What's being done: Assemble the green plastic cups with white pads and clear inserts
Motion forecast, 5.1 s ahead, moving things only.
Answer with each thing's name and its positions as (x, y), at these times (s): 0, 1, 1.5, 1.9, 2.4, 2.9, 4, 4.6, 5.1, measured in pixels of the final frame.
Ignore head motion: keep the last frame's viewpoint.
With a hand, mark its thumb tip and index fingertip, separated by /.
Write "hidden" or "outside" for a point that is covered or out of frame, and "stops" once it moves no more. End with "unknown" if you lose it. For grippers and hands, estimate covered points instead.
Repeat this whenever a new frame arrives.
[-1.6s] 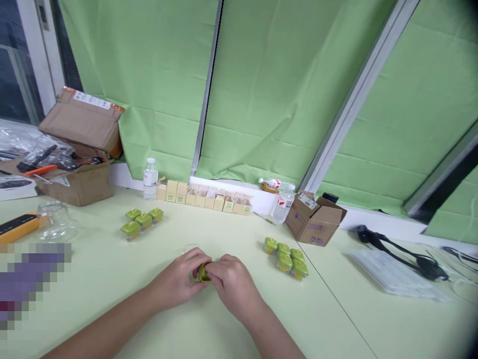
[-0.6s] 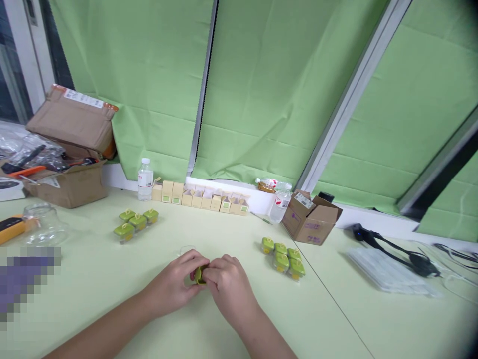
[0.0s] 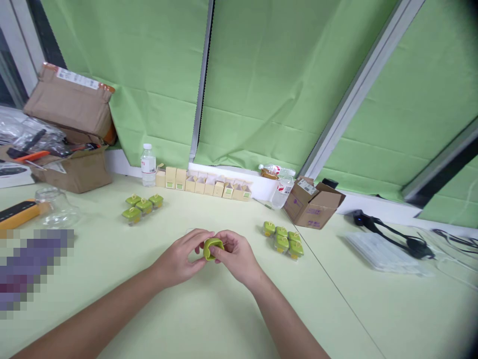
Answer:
green plastic cup lid: (212, 248) (228, 232) (232, 228) (228, 231) (212, 252) (205, 243) (206, 243) (210, 231) (209, 231)
white square pad: hidden (229, 247) (229, 247) (229, 247) (225, 245) (222, 244) (214, 237) (217, 234) (217, 234)
right hand: (210, 249)/(212, 245) (228, 231)/(228, 230) (233, 228)/(233, 226) (231, 230)/(229, 227) (218, 242)/(219, 238) (221, 243)/(225, 242) (213, 242)/(213, 233) (218, 236)/(219, 229) (216, 238)/(219, 229)

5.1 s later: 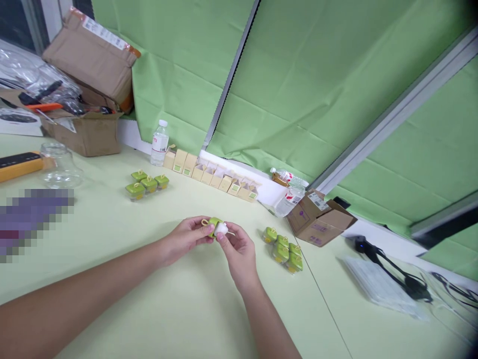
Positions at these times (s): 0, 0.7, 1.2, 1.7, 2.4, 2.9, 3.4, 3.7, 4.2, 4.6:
right hand: (220, 234)/(223, 225) (218, 237)/(222, 228) (218, 237)/(220, 227) (217, 240)/(218, 230) (230, 233)/(224, 229) (228, 234)/(226, 234) (227, 235)/(223, 232) stops

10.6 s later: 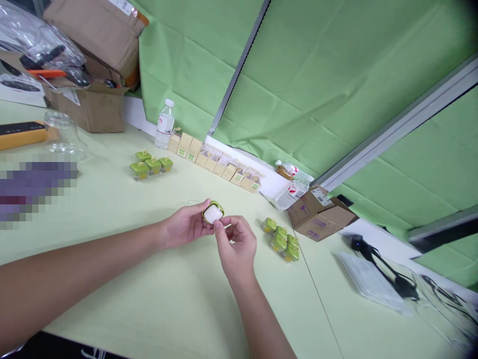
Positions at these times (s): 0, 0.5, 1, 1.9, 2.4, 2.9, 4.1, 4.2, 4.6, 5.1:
green plastic cup lid: (213, 209) (216, 210) (216, 207) (219, 207) (218, 207) (219, 208) (220, 207) (220, 205) stops
white square pad: (213, 213) (213, 216) (213, 214) (220, 214) (222, 215) (224, 215) (222, 215) (222, 214) (221, 212) (220, 210)
left hand: (211, 201)/(218, 211) (212, 202)/(219, 213) (211, 199)/(220, 210) (219, 209)/(225, 213) (223, 217)/(222, 214) (222, 215)/(226, 215) (221, 213)/(226, 212) (221, 211)/(226, 210) (220, 208)/(225, 210) (217, 203)/(225, 208)
right hand: (218, 224)/(220, 224) (219, 224)/(219, 229) (220, 221)/(219, 222) (219, 222)/(225, 223) (225, 222)/(224, 224) (227, 222)/(228, 223) (229, 227)/(243, 220) (230, 227)/(244, 220) (230, 227)/(244, 219) (224, 223)/(227, 220)

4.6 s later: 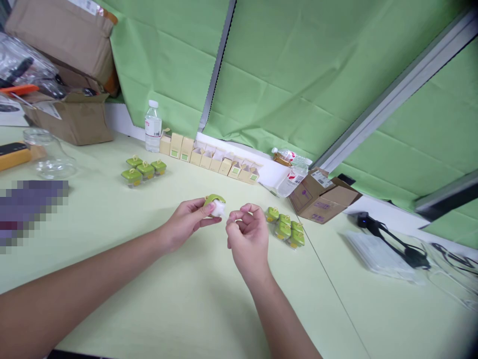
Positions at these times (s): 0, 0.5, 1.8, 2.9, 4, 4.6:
right hand: (228, 222)/(242, 212) (221, 219)/(225, 216) (235, 220)/(237, 224) (229, 217)/(231, 222) (220, 220)/(224, 219) (220, 219)/(220, 222)

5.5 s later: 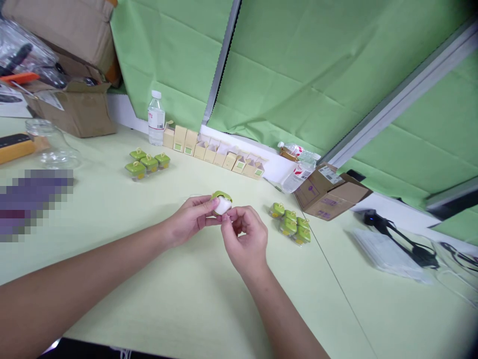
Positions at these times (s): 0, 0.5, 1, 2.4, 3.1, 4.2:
green plastic cup lid: (222, 196) (221, 198) (222, 199) (207, 183) (220, 199) (224, 203)
white square pad: (223, 205) (222, 206) (224, 207) (213, 190) (223, 205) (226, 210)
left hand: (220, 200)/(229, 205) (221, 201)/(229, 207) (223, 203)/(230, 207) (213, 187)/(218, 191) (221, 198)/(227, 206) (225, 202)/(228, 212)
right hand: (227, 218)/(227, 219) (228, 216)/(225, 212) (229, 217)/(227, 215) (253, 205)/(257, 208) (229, 207)/(232, 203) (225, 210)/(224, 203)

